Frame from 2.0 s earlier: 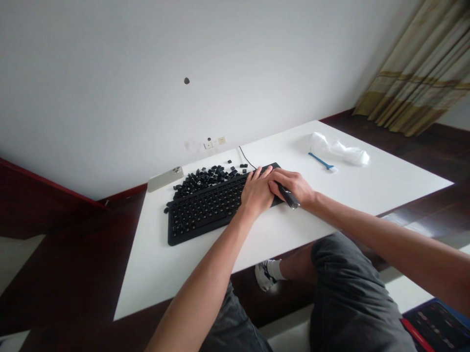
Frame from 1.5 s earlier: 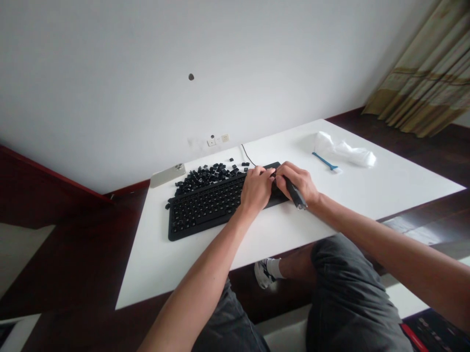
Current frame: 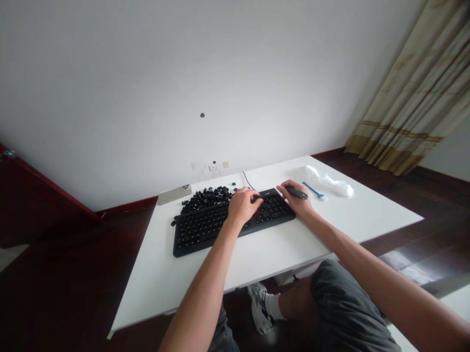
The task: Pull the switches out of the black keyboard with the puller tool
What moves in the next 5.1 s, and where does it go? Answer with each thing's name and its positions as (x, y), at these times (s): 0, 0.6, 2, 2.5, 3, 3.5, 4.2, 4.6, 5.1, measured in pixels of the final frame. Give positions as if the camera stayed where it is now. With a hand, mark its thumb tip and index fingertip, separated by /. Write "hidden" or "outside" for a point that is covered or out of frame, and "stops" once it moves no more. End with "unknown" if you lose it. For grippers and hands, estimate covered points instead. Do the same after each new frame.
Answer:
black-handled puller tool: (296, 193) (292, 197) (283, 185) (272, 190) (269, 192) (273, 195) (269, 204) (280, 217) (288, 220)
left hand: (259, 200)/(258, 197) (279, 223)/(267, 208) (279, 221)/(266, 207) (280, 220)/(265, 206) (279, 220)/(265, 205) (278, 218)/(266, 207) (277, 218)/(266, 202) (278, 217)/(266, 199) (275, 215)/(276, 206)
right hand: (278, 187)/(280, 191) (271, 194)/(275, 197) (268, 197)/(271, 200) (268, 199)/(269, 202) (272, 199)/(270, 203) (276, 199)/(271, 200) (274, 201)/(264, 205) (274, 211)/(272, 216) (274, 211)/(276, 215)

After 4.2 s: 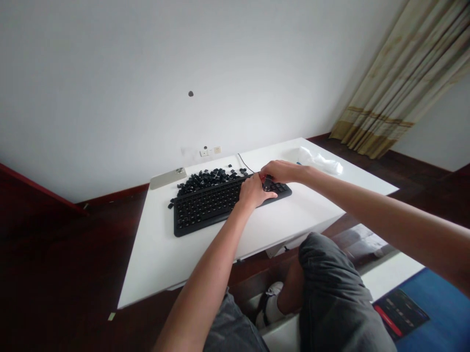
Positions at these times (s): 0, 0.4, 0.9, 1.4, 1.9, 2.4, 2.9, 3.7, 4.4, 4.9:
black-handled puller tool: (267, 183) (279, 193) (287, 196) (288, 193) (288, 195) (294, 195) (303, 171) (293, 173) (294, 179) (286, 184)
left hand: (276, 195)/(264, 180) (276, 194)/(264, 178) (274, 192)/(275, 184) (273, 188)/(272, 177) (273, 189)/(272, 178) (273, 185)/(275, 179) (256, 177)/(257, 176) (248, 177)/(247, 174) (278, 203)/(269, 191) (278, 203)/(269, 190)
right hand: (272, 179)/(262, 184) (273, 189)/(272, 193) (273, 188)/(275, 192) (274, 189)/(274, 187) (274, 187)/(274, 189) (279, 184)/(279, 187) (287, 164)/(283, 169) (280, 168)/(280, 176) (276, 172)/(282, 182) (275, 179)/(283, 185)

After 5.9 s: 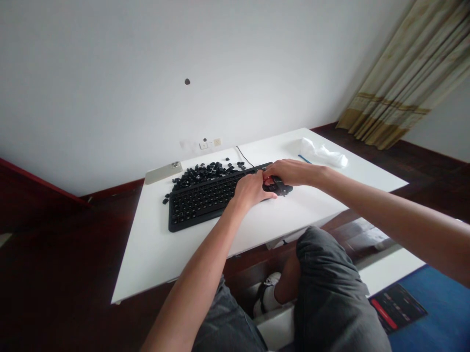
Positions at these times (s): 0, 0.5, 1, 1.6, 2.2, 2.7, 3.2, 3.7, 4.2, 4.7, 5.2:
black-handled puller tool: (278, 184) (286, 202) (291, 196) (297, 199) (297, 202) (306, 191) (305, 176) (296, 173) (290, 176) (280, 161) (272, 163)
left hand: (275, 196)/(263, 182) (275, 195)/(271, 183) (273, 186)/(271, 170) (275, 189)/(282, 175) (276, 188)/(283, 176) (273, 180)/(276, 176) (247, 169)/(249, 168) (239, 164)/(238, 161) (280, 193)/(267, 176) stops
right hand: (275, 180)/(272, 185) (274, 190)/(275, 193) (276, 191)/(273, 189) (279, 191)/(278, 199) (282, 193)/(280, 200) (293, 178)/(289, 184) (294, 167)/(288, 170) (286, 169)/(284, 172) (281, 168)/(278, 171) (274, 164)/(274, 167) (272, 167)/(270, 170)

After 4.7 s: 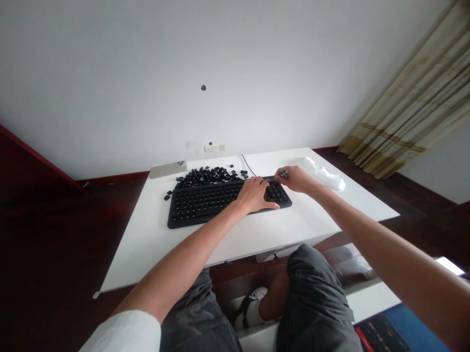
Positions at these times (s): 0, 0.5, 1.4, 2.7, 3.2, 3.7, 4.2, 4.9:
black-handled puller tool: (283, 175) (275, 176) (276, 177) (270, 176) (274, 181) (275, 195) (285, 202) (287, 200)
left hand: (279, 207)/(269, 188) (279, 206)/(268, 188) (279, 204)/(269, 188) (278, 203)/(269, 187) (279, 203)/(268, 186) (279, 203)/(267, 188) (277, 203)/(267, 187) (273, 193)/(277, 184)
right hand: (277, 177)/(276, 180) (275, 180)/(272, 183) (274, 182)/(276, 183) (269, 183)/(272, 181) (276, 182)/(272, 184) (274, 187)/(268, 190) (278, 197)/(271, 193) (273, 190)/(273, 191)

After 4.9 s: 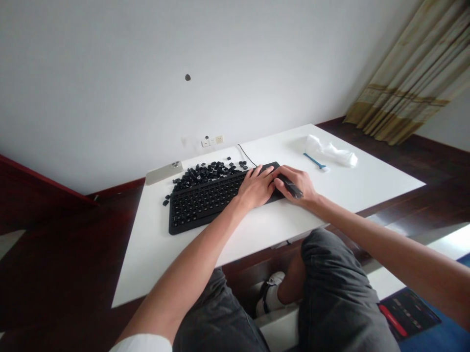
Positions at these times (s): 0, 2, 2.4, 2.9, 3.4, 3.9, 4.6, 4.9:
black-handled puller tool: (291, 187) (317, 166) (309, 167) (310, 166) (308, 168) stops
left hand: (274, 182)/(278, 171) (260, 165)/(260, 168) (253, 178)/(246, 181) (244, 189)/(242, 189) (244, 178)/(243, 177) (245, 180)/(245, 178) (284, 189)/(272, 172) (286, 198)/(271, 182)
right hand: (274, 179)/(274, 179) (300, 159)/(291, 163) (297, 158)/(293, 164) (295, 158)/(291, 165) (292, 160)/(288, 166) (290, 161)/(286, 167) (287, 162)/(285, 163) (285, 163)/(284, 167)

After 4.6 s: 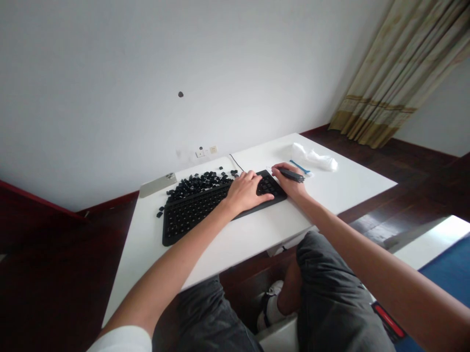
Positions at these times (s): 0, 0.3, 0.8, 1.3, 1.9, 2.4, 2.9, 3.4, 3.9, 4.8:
black-handled puller tool: (291, 175) (291, 174) (287, 169) (277, 170) (283, 172) (275, 165) (274, 175) (279, 194) (288, 197) (290, 196)
left hand: (272, 195)/(261, 180) (275, 204)/(261, 189) (277, 200)/(262, 187) (276, 202)/(261, 189) (277, 201)/(261, 188) (275, 203)/(260, 188) (275, 203)/(261, 183) (275, 202)/(261, 188) (271, 195)/(268, 186) (273, 189)/(275, 176)
right hand: (274, 170)/(272, 170) (272, 170)/(272, 174) (270, 179)/(273, 182) (265, 177)/(271, 179) (265, 178)/(272, 180) (263, 182)/(271, 181) (270, 180)/(269, 182) (272, 190)/(271, 193) (272, 192)/(268, 189) (276, 193)/(271, 192)

